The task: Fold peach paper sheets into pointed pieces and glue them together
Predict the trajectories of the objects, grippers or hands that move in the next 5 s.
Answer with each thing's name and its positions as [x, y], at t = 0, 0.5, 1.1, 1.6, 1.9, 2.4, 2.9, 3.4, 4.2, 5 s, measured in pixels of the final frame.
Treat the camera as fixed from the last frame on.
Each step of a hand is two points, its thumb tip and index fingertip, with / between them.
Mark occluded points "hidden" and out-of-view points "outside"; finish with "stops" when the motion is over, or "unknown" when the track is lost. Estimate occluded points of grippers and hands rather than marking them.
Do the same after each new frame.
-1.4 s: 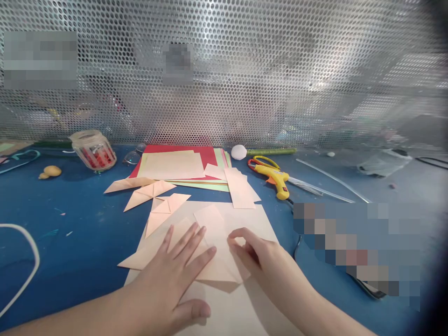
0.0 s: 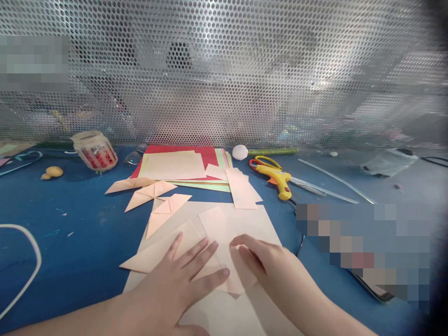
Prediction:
peach paper sheet with diagonal crease: [184, 260] [184, 261] [181, 263] [181, 263] [181, 263] [185, 265] [192, 260] [215, 283] [208, 268] [220, 264]
peach paper strip: [229, 243] [229, 242] [230, 242] [229, 243] [230, 239] [246, 190] stops
left hand: outside/[230, 272] outside/[232, 282] outside/[238, 291] outside/[240, 295] outside/[236, 294] [177, 280]/[196, 224] [176, 266]/[184, 279] [186, 303]/[209, 283] unknown
right hand: [245, 248]/[234, 255] [246, 248]/[234, 252] [239, 246]/[233, 251] [241, 247]/[232, 251] [243, 240]/[234, 245] [248, 207]/[248, 201] [237, 276]/[234, 220] [239, 289]/[237, 303] [234, 280]/[266, 299] [238, 259]/[231, 241]

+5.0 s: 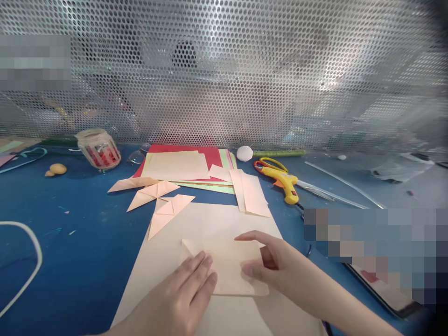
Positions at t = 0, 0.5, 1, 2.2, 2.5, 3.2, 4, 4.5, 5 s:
peach paper sheet with diagonal crease: [224, 269] [226, 275] [227, 278] [224, 275] [224, 275] [224, 276] [217, 275] [218, 276] [220, 280]
left hand: [190, 294]/[215, 276] [188, 296]/[208, 282] [186, 297]/[215, 281] [189, 296]/[233, 289] [189, 299]/[230, 287] [185, 297]/[229, 281] outside/[190, 299] [164, 328]/[176, 302] [180, 288]/[182, 258]
right hand: [243, 265]/[235, 245] [253, 290]/[239, 256] [251, 287]/[243, 305] [256, 298]/[253, 292] [255, 296]/[257, 291] [266, 296]/[251, 298] [228, 296]/[220, 308] unknown

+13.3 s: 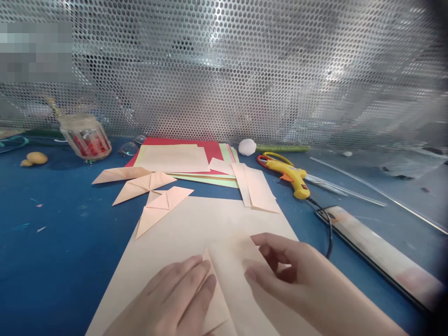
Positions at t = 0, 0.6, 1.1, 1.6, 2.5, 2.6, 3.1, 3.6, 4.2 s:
peach paper sheet with diagonal crease: [234, 289] [227, 298] [224, 299] [225, 300] [225, 301] [225, 301] [226, 302] [231, 306] [230, 304]
left hand: [213, 323]/[212, 281] [201, 302]/[212, 276] [203, 305]/[211, 280] [209, 313]/[213, 279] [236, 323]/[227, 262] [234, 322]/[226, 263] [211, 310]/[216, 282] [210, 310]/[213, 284] [197, 315]/[203, 301]
right hand: [248, 267]/[239, 258] [239, 301]/[212, 283] [236, 308]/[209, 284] [236, 308]/[209, 286] [243, 302]/[222, 300] [244, 302]/[230, 314] [245, 305]/[230, 308] [281, 308]/[275, 328] [252, 263]/[229, 258]

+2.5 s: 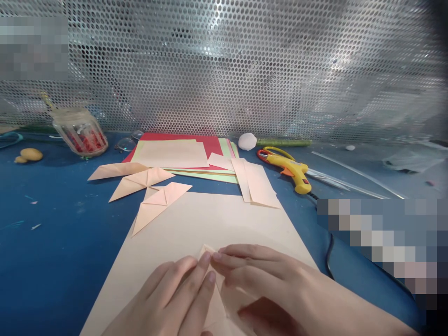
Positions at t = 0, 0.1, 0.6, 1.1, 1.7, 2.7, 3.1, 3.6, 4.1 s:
left hand: [234, 320]/[225, 259] [232, 320]/[224, 260] [208, 308]/[213, 279] [207, 308]/[211, 281] [193, 314]/[200, 298] [214, 309]/[215, 276] [206, 304]/[212, 278] [206, 312]/[214, 284] [221, 314]/[219, 265]
right hand: [241, 299]/[219, 298] [242, 299]/[227, 311] [243, 302]/[227, 306] [280, 305]/[274, 325] [250, 260]/[228, 255] [258, 289]/[222, 274] [255, 286]/[221, 276] stops

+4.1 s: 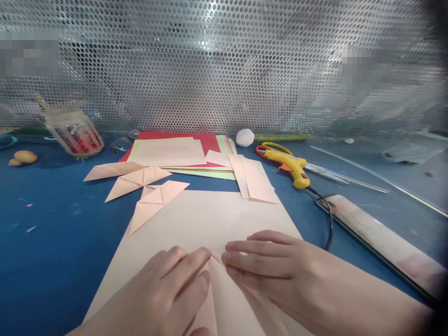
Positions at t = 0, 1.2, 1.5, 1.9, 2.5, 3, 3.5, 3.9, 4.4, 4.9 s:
peach paper sheet with diagonal crease: [227, 301] [225, 299] [225, 299] [225, 299] [225, 300] [226, 301] [228, 305] [225, 305] [222, 306] [215, 307]
left hand: [219, 311]/[216, 263] [192, 311]/[220, 260] [193, 310]/[218, 260] [192, 310]/[219, 261] [192, 307]/[218, 262] [195, 309]/[219, 261] [189, 308]/[225, 271] [189, 311]/[223, 269] [187, 309]/[216, 269] [210, 312]/[218, 274]
right hand: [248, 285]/[221, 273] [261, 285]/[227, 272] [267, 289]/[230, 278] [269, 288]/[232, 275] [263, 284]/[226, 267] [259, 263]/[234, 278] unknown

